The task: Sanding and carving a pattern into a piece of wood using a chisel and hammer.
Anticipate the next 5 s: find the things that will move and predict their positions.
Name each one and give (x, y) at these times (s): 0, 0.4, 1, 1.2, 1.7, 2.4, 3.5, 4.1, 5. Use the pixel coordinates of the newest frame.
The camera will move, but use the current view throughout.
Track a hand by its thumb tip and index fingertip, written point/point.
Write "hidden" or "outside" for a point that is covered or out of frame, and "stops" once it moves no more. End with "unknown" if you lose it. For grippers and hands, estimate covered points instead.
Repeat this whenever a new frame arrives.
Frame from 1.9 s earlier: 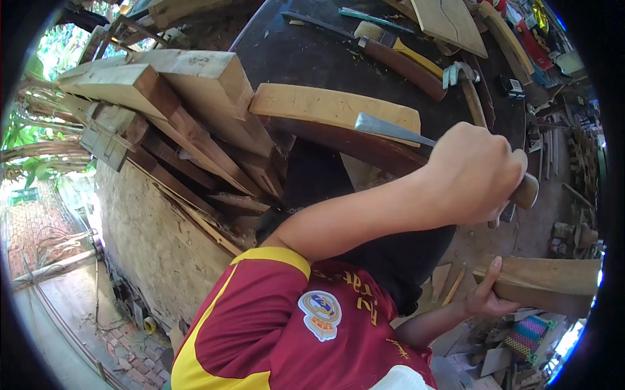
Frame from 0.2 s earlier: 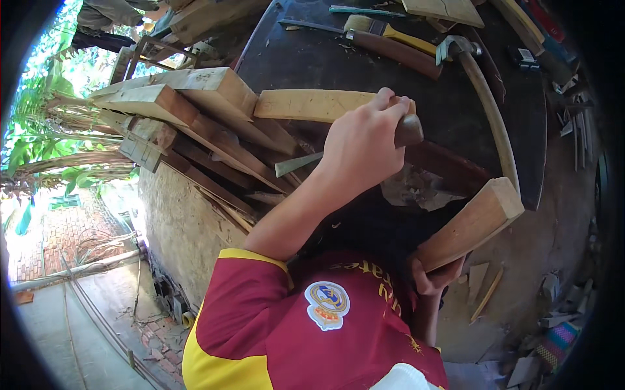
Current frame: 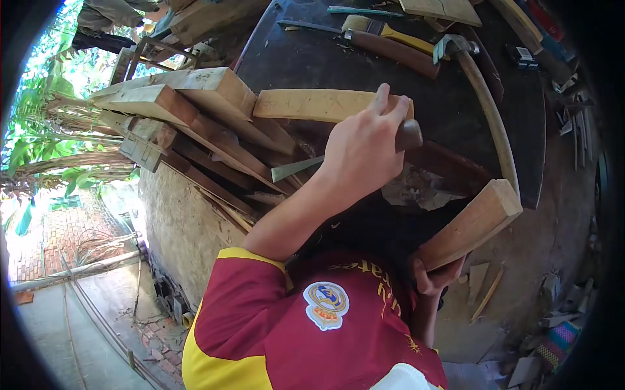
wide chisel with wooden handle: (327, 158) (438, 179) (452, 155) (453, 155) (453, 154) (450, 147) (453, 148) (445, 119) (438, 104)
long square wooden block: (467, 229) (547, 239) (549, 290) (557, 296) (565, 238) (559, 230) (556, 240) (569, 206) (591, 146)
left hand: (395, 144)/(404, 103) (503, 239)/(514, 208) (517, 216)/(523, 189) (515, 217)/(522, 184) (513, 208)/(518, 183) (512, 194)/(512, 165) (509, 216)/(509, 193) (509, 160)/(506, 144) (520, 122)/(513, 104)
right hand: (419, 262)/(456, 235) (457, 262)/(500, 257) (517, 277)/(545, 285) (528, 280)/(557, 287) (511, 251)/(549, 251) (507, 243)/(542, 241) (521, 253)/(537, 241) (531, 209)/(565, 208) (556, 188)/(591, 184)

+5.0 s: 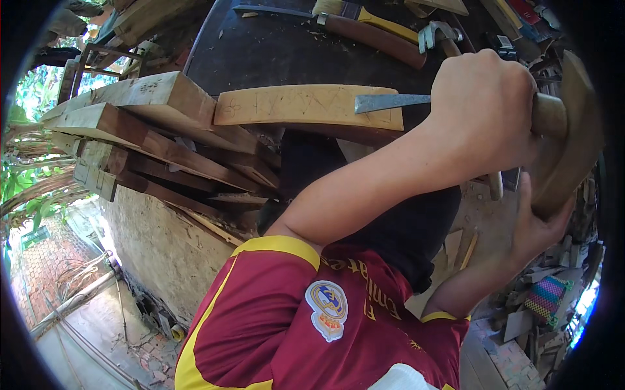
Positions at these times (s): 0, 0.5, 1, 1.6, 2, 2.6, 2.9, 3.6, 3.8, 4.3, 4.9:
wide chisel with wooden handle: (428, 99) (431, 103) (409, 111) (247, 137) (255, 141) (284, 173) (293, 173) (307, 184) (309, 181) (309, 181) (315, 178)
flat wooden plank with drawn pattern: (310, 104) (310, 104) (310, 104) (313, 101) (305, 76) (316, 119) (322, 124) (328, 124) (330, 120) (333, 123) (332, 113)
long square wooden block: (574, 141) (565, 168) (539, 203) (398, 196) (407, 192) (413, 190) (414, 193) stops
left hand: (515, 125)/(508, 105) (508, 132)/(506, 115) (471, 149)/(470, 133) (288, 118)/(271, 84) (289, 131)/(266, 112) (309, 168)/(327, 113) (316, 174)/(340, 122) (318, 151)/(335, 129) (324, 149)/(332, 137) (335, 150)/(335, 140) (346, 148)/(342, 143)
right hand: (538, 177)/(573, 175) (534, 173)/(559, 172) (509, 206)/(533, 188) (388, 232)/(408, 208) (391, 225)/(412, 202) (393, 224)/(414, 203) stops

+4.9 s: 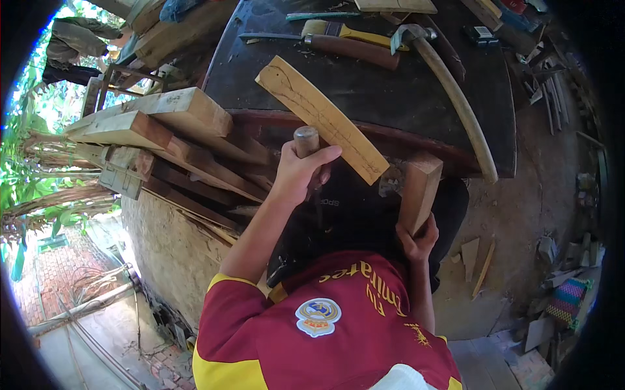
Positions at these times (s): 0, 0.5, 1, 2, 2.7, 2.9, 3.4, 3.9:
wide chisel with wooden handle: (312, 175) (291, 144) (312, 176) (352, 204) (331, 155) (320, 150) (416, 146) (397, 110)
flat wooden plank with drawn pattern: (322, 117) (323, 115) (295, 113) (306, 108) (315, 108) (308, 107) stops
long square wooden block: (420, 193) (420, 191) (425, 191) (400, 183) (408, 191) (407, 191) (398, 167) (412, 197)
left hand: (338, 147)/(336, 144) (321, 139)/(319, 132) (321, 130)/(316, 132) (421, 251)/(428, 236) (385, 132)/(388, 117) (376, 123)/(379, 109) (477, 176)/(484, 165) (477, 129)/(476, 113)
right hand: (399, 225)/(417, 208) (400, 224)/(416, 209) (403, 224)/(420, 206) (394, 217)/(404, 206) (394, 220)/(412, 202) stops

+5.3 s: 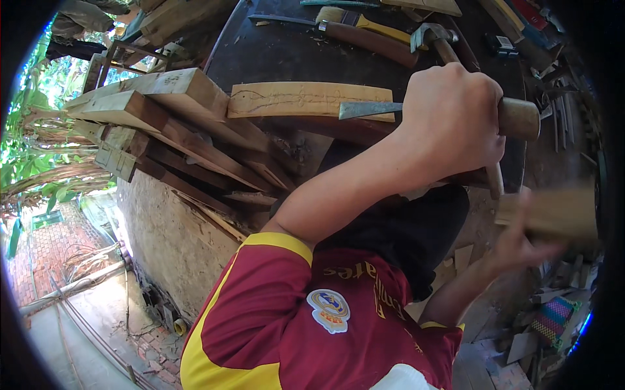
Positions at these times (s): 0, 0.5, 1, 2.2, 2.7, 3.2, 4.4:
wide chisel with wooden handle: (405, 107) (410, 105) (410, 110) (357, 218) (355, 234) (424, 195) (513, 55)
long square wooden block: (549, 213) (548, 215) (535, 165) (518, 137) (511, 121) (514, 133) (514, 133)
left hand: (484, 130)/(481, 109) (483, 133)/(480, 115) (479, 133)/(473, 119) (370, 280)/(391, 262) (368, 237)/(349, 235) (347, 252)/(381, 145) (382, 217)/(386, 197)
right hand: (534, 194)/(566, 210) (533, 203)/(560, 210) (498, 210)/(536, 209) (512, 186)/(541, 154) (513, 166)/(535, 150) (420, 226)/(430, 217) (524, 102)/(525, 86)

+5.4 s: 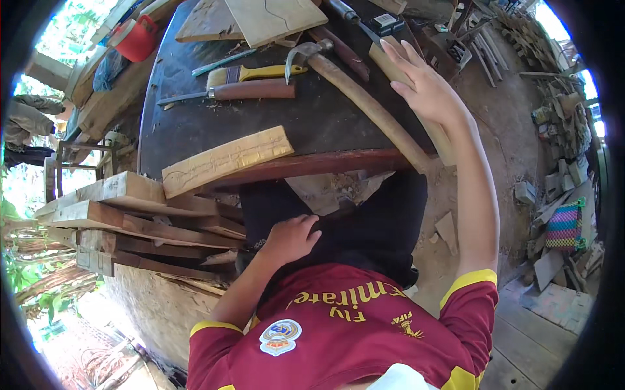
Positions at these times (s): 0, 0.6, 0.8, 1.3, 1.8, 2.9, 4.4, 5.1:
long square wooden block: (418, 100) (426, 108) (448, 129) (263, 236) (244, 218) (236, 235) (411, 109) (411, 109)
left hand: (318, 233)/(314, 218) (284, 232)/(271, 207) (262, 222)/(252, 198) (309, 258)/(264, 185) (278, 208)/(246, 192) (203, 252)/(190, 202) (219, 180)/(193, 155) (224, 184)/(198, 157)
right hand: (395, 79)/(384, 41) (409, 88)/(407, 41) (433, 109)/(436, 59) (285, 257)/(274, 205) (379, 132)/(395, 109) (289, 248)/(289, 214) (422, 124)/(440, 101) (392, 8)/outside

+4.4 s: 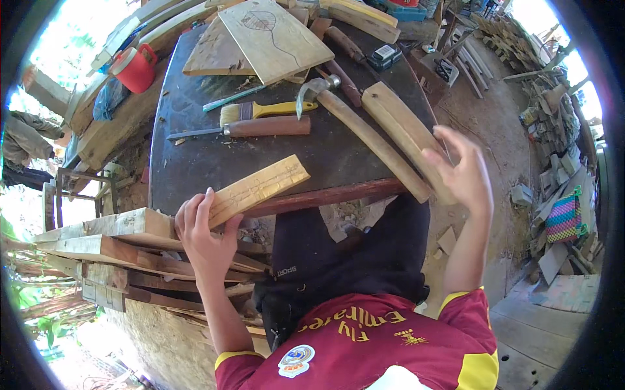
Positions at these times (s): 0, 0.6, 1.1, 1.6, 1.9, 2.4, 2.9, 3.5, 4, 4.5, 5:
thick square wooden block: (363, 22) (379, 28) (377, 26) (315, 74) (223, 146) (201, 136) (201, 134) (206, 132) (210, 129) (208, 131) (197, 140)
claw hammer with wooden handle: (369, 135) (369, 135) (369, 135) (369, 135) (369, 135) (369, 135) (365, 128) (358, 109) (305, 34) (320, 31) (288, 75)
left hand: (238, 215)/(212, 191) (243, 220)/(216, 193) (239, 215)/(217, 188) (269, 254)/(262, 223) (267, 303)/(253, 283) (231, 271)/(204, 247) (240, 142)/(220, 129) (242, 143)/(222, 128) (243, 147)/(224, 126) (242, 145)/(225, 126) (234, 145)/(229, 140)
right hand: (426, 152)/(440, 128) (387, 37)/(402, 24) (388, 7)/outside (338, 21)/outside (181, 163)/(154, 54) (229, 162)/(214, 84) (399, 164)/(408, 149) (388, 153)/(393, 148) (371, 80)/(389, 80) (370, 95)/(384, 105) (348, 128)/(362, 142)

